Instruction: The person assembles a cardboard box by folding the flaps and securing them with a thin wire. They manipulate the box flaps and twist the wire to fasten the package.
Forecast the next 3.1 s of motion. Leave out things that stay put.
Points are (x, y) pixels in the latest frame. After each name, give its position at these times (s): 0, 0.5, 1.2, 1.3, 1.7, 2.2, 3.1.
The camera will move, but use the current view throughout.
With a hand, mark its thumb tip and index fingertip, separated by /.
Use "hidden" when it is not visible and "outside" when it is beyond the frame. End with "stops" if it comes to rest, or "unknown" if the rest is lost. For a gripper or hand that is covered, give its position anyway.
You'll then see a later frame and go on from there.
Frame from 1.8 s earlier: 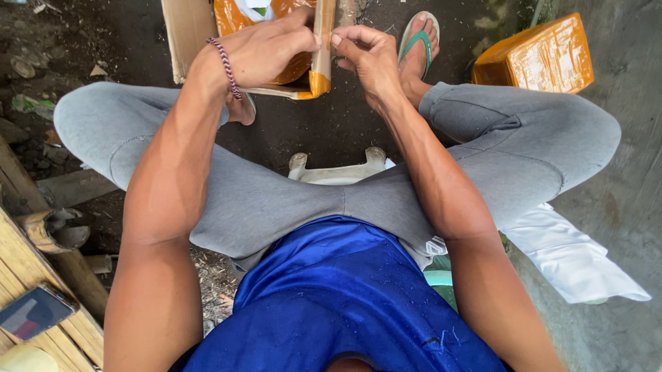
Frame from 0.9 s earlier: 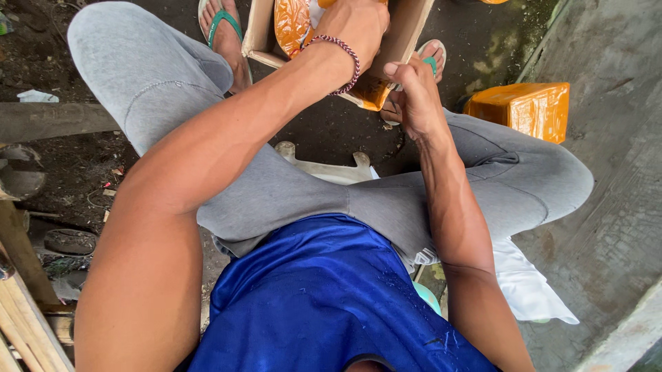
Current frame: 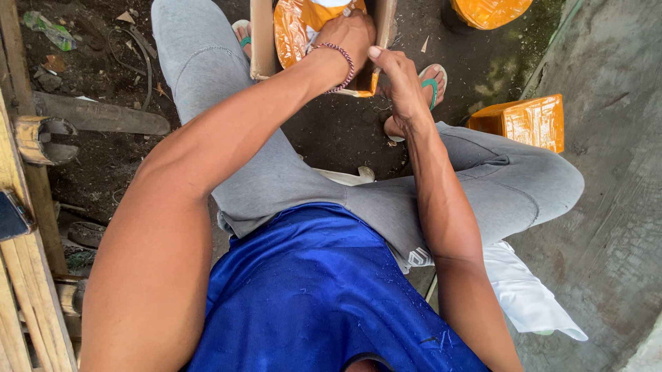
cardboard box with orange tape: (322, 41) (326, 40) (342, 27) (340, 28) (333, 40) (321, 42) (370, 14)
left hand: (359, 40)/(362, 34) (343, 65)/(323, 58) (292, 44)/(279, 30) (291, 45)/(277, 29) (283, 17)/(268, 7) (273, 45)/(268, 36) outside
right hand: (379, 53)/(372, 58) (382, 50)/(375, 44) (307, 51)/(297, 16) (305, 49)/(298, 27) (303, 50)/(303, 47) (310, 52)/(310, 47) outside/(336, 3)

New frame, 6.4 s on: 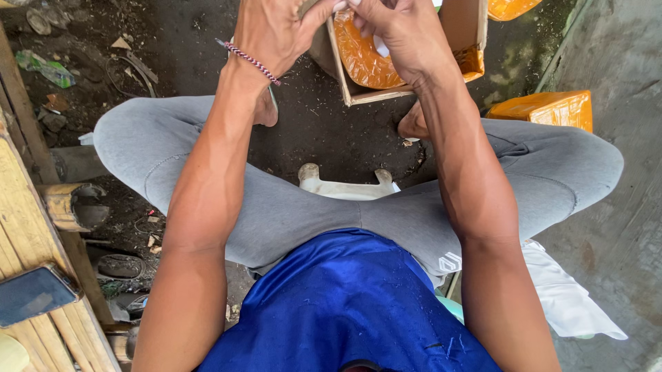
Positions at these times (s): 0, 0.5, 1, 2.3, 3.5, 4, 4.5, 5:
right hand: outside/(351, 5) outside outside outside outside outside (336, 2)/outside outside

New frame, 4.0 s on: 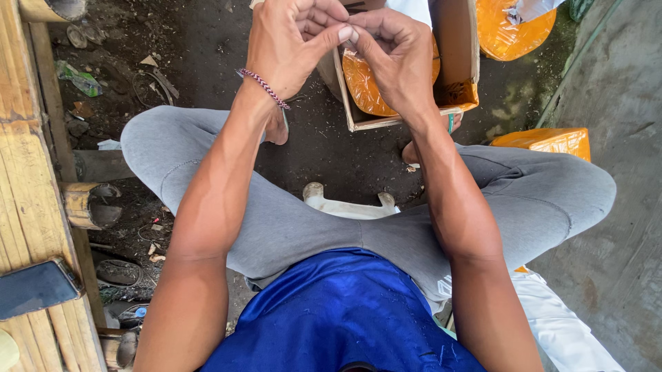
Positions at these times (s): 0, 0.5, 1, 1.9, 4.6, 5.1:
cardboard box with orange tape: (403, 60) (403, 60) (403, 60) (403, 60) (386, 104) (396, 95)
left hand: (348, 29)/(343, 15) (345, 22)/(340, 13) (343, 35)/(343, 9) (331, 22)/(319, 28) (328, 74)/(335, 73) (323, 68)/(334, 68)
right hand: (352, 29)/(348, 24) (340, 40)/(342, 12) (357, 25)/(357, 14) (341, 37)/(336, 37) unknown

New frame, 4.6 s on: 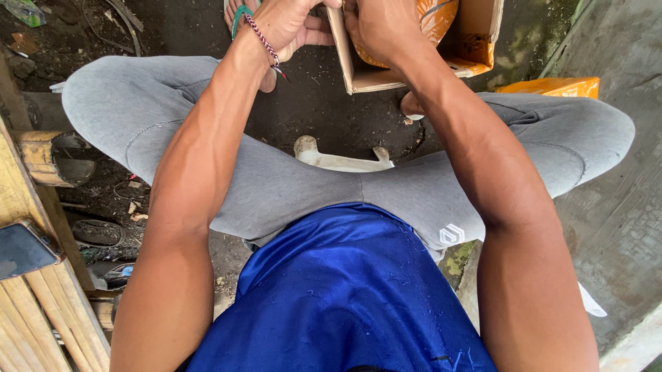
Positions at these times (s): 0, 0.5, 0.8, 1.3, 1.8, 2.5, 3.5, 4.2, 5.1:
cardboard box with orange tape: (419, 41) (426, 29) (437, 12) (441, 10) (430, 13) (415, 8) (407, 19) (400, 16) (396, 3)
left hand: outside/(342, 0) outside (360, 27)/(360, 8) (356, 8)/(358, 3) (334, 13)/(326, 17) (341, 1)/(341, 17) (334, 8)/(317, 30) (338, 11)/(338, 13) (330, 7)/(343, 8)

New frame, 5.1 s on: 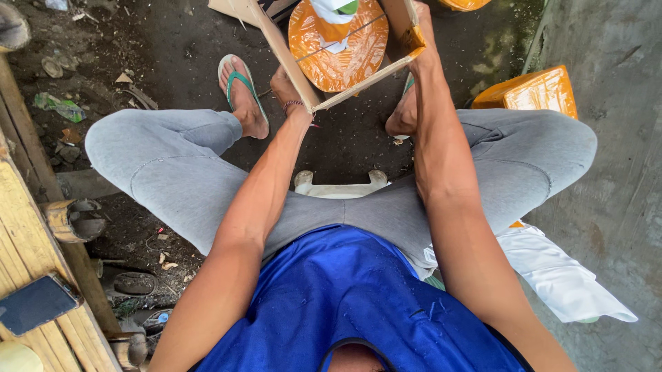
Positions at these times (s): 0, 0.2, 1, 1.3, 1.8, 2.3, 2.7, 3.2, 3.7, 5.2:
cardboard box with orange tape: (336, 46) (329, 44) (327, 41) (332, 39) (338, 36) (341, 18) (327, 9) (321, 15) (334, 23) (350, 44)
thin wire: (339, 38) (337, 40) (335, 37) (335, 33) (342, 40) (344, 41) hidden hidden hidden (348, 86)
left hand: (290, 62)/(301, 60) (286, 65)/(299, 63) (254, 68)/(226, 55) (278, 53)/(287, 55) (293, 59)/(300, 59) (300, 56)/(306, 52) (293, 44)/(302, 39) (267, 36)/(279, 48) (269, 40)/(276, 34) (309, 93)/(315, 89)
right hand: (409, 0)/(390, 2) (411, 6)/(394, 1) (394, 4)/(388, 14) (393, 10)/(384, 8) (403, 11)/(394, 10) (406, 9)/(396, 12) (385, 25)/(380, 35) (388, 12)/(381, 43) (386, 44)/(370, 50) (353, 75)/(344, 86)

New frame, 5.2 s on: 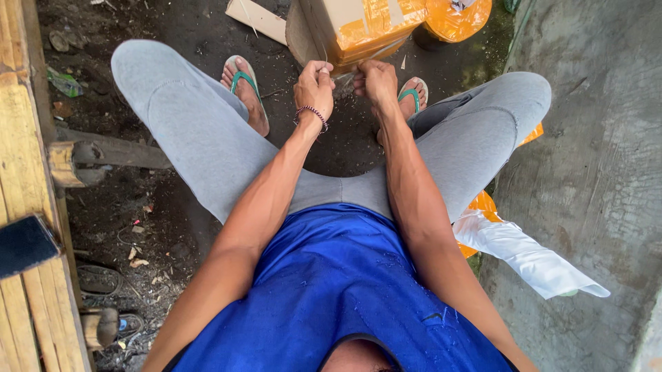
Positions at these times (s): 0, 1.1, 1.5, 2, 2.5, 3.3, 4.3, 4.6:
cardboard box with orange tape: (362, 29) (369, 24) (362, 20) (321, 16) (325, 8) outside (330, 2) (332, 12)
thin wire: (357, 67) (374, 77) (371, 61) (375, 45) (381, 55) hidden (388, 28) (360, 57)
left hand: (323, 67)/(328, 65) (334, 20)/(321, 36) (334, 30)/(324, 41) (339, 59)/(343, 67) (345, 38)/(348, 71) (335, 43)/(346, 75) (327, 50)/(339, 77) (325, 61)/(341, 69)
right hand: (361, 60)/(352, 70) (351, 103)/(355, 112) (357, 71)/(355, 72) (368, 73)/(360, 80) (379, 72)/(382, 79) outside/(372, 3) (390, 33)/(386, 36) (360, 62)/(359, 65)

